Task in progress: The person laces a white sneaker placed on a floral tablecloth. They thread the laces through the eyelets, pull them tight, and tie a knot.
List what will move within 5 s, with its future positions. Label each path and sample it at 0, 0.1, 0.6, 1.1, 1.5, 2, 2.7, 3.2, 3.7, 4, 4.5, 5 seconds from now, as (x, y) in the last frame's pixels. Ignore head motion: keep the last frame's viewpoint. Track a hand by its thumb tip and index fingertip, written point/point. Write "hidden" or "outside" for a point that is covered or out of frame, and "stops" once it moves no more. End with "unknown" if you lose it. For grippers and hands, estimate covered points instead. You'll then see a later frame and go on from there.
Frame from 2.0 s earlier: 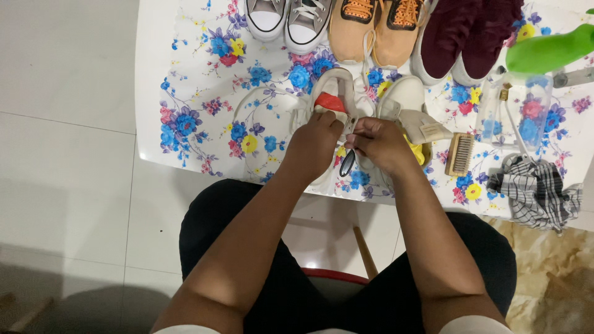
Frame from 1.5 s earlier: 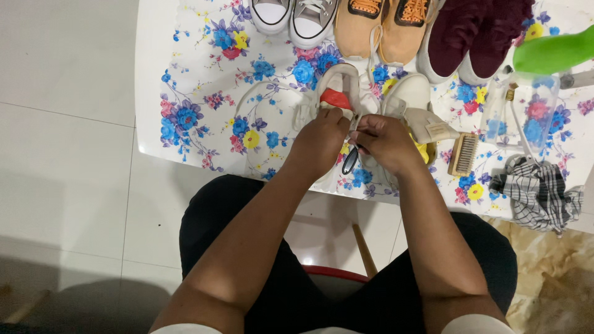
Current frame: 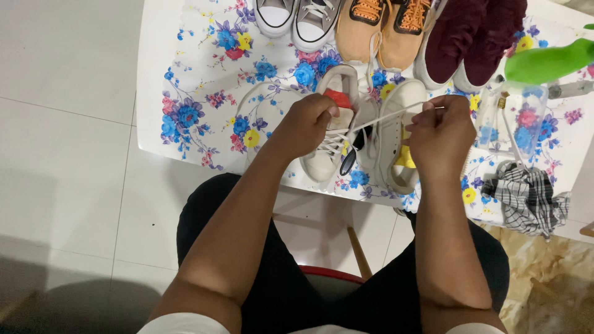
white shoelace: (342, 135) (338, 137) (337, 141) (339, 138) (336, 140) (340, 135) (338, 136) (328, 130) (323, 122) (325, 130) stops
left hand: (330, 108)/(338, 114) (324, 97)/(333, 99) (326, 162)/(342, 101) (324, 161)/(340, 101) (327, 159)/(342, 100) (323, 156)/(339, 95) (321, 119)/(318, 110) (316, 119)/(316, 113) stops
right hand: (430, 106)/(431, 105) (417, 111)/(436, 104) (361, 125)/(360, 137) (439, 97)/(446, 89) (357, 132)/(354, 138) (387, 117)/(386, 119) (445, 89)/(419, 77) (340, 119)/(336, 114) (324, 125)/(322, 113) (339, 118)/(332, 107) (332, 118)/(331, 115) (332, 118)/(333, 116)

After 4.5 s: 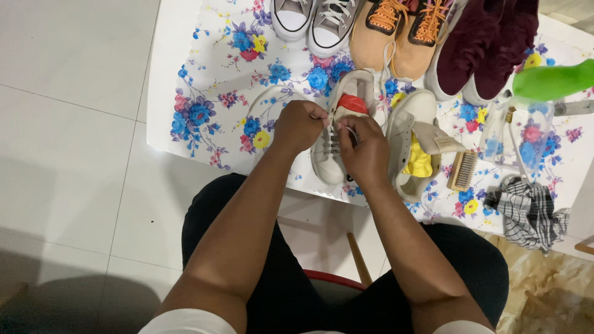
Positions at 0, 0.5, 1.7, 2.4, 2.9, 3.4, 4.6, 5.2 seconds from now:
left hand: (324, 121)/(327, 118) (323, 121)/(326, 118) (321, 121)/(327, 117) (323, 119)/(328, 116) (274, 83)/(276, 83) (326, 111)/(323, 110) (318, 101)/(317, 106) (330, 108)/(327, 112)
right hand: (343, 124)/(342, 121) (342, 124)/(344, 122) (338, 122)/(338, 117) (335, 122)/(335, 116) (344, 125)/(341, 118) (343, 122)/(345, 117) (373, 117)/(375, 108) (371, 113)/(372, 108)

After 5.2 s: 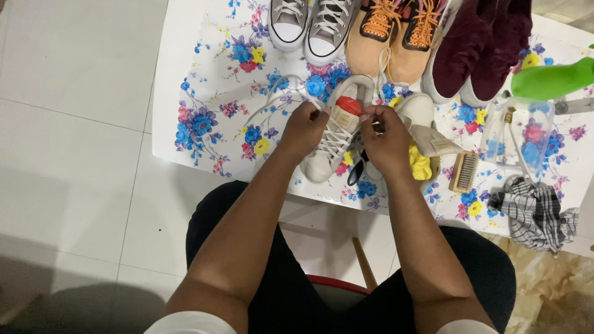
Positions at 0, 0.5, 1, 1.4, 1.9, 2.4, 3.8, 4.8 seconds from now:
white shoelace: (333, 139) (333, 137) (334, 139) (358, 130) (360, 135) (358, 135) (356, 138) (342, 140)
left hand: (326, 114)/(324, 118) (290, 85)/(292, 82) (316, 88)/(293, 42) (347, 126)/(353, 131) (353, 130)/(355, 129) (350, 132)/(350, 128) (355, 130)/(353, 131) (336, 111)/(352, 106)
right hand: (367, 117)/(367, 112) (368, 118)/(367, 110) (365, 124)/(369, 121) (364, 135)/(361, 138) (366, 138)/(362, 133) (363, 137)/(360, 132) (362, 136)/(360, 134) (368, 133)/(364, 140)

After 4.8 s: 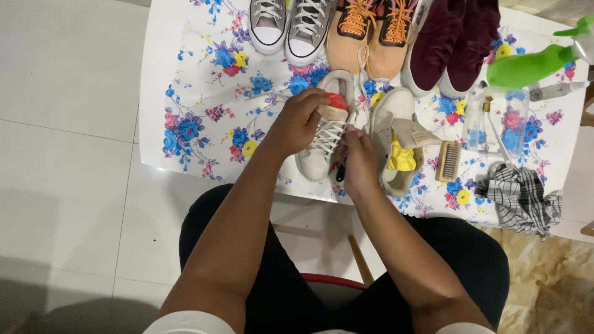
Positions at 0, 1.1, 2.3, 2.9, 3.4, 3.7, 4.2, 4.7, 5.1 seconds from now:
white shoelace: (327, 137) (327, 136) (356, 119) (342, 120) (335, 127) (337, 121) (327, 122) (326, 132) (326, 131)
left hand: (319, 109)/(333, 103) (316, 105)/(306, 117) (355, 119)/(357, 113) (336, 104)/(339, 112) (340, 114)/(342, 116) (332, 102)/(333, 103) (304, 93)/(303, 97) (303, 112)/(305, 91) (314, 115)/(312, 113)
right hand: (352, 129)/(349, 136) (355, 117)/(353, 127) (339, 126)/(329, 124) (358, 108)/(386, 89) (350, 113)/(351, 111) (331, 133)/(341, 141) (355, 112)/(353, 113) (362, 132)/(362, 107) (342, 134)/(350, 119)

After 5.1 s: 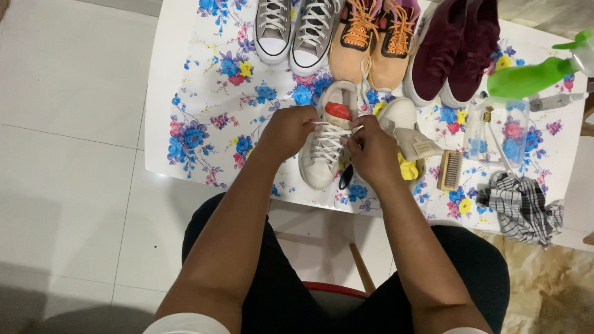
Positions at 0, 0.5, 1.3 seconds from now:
left hand: (317, 124)/(315, 122) (297, 122)/(298, 123) (326, 116)/(330, 123)
right hand: (345, 142)/(352, 128) (369, 139)/(365, 137) (356, 120)/(350, 126)

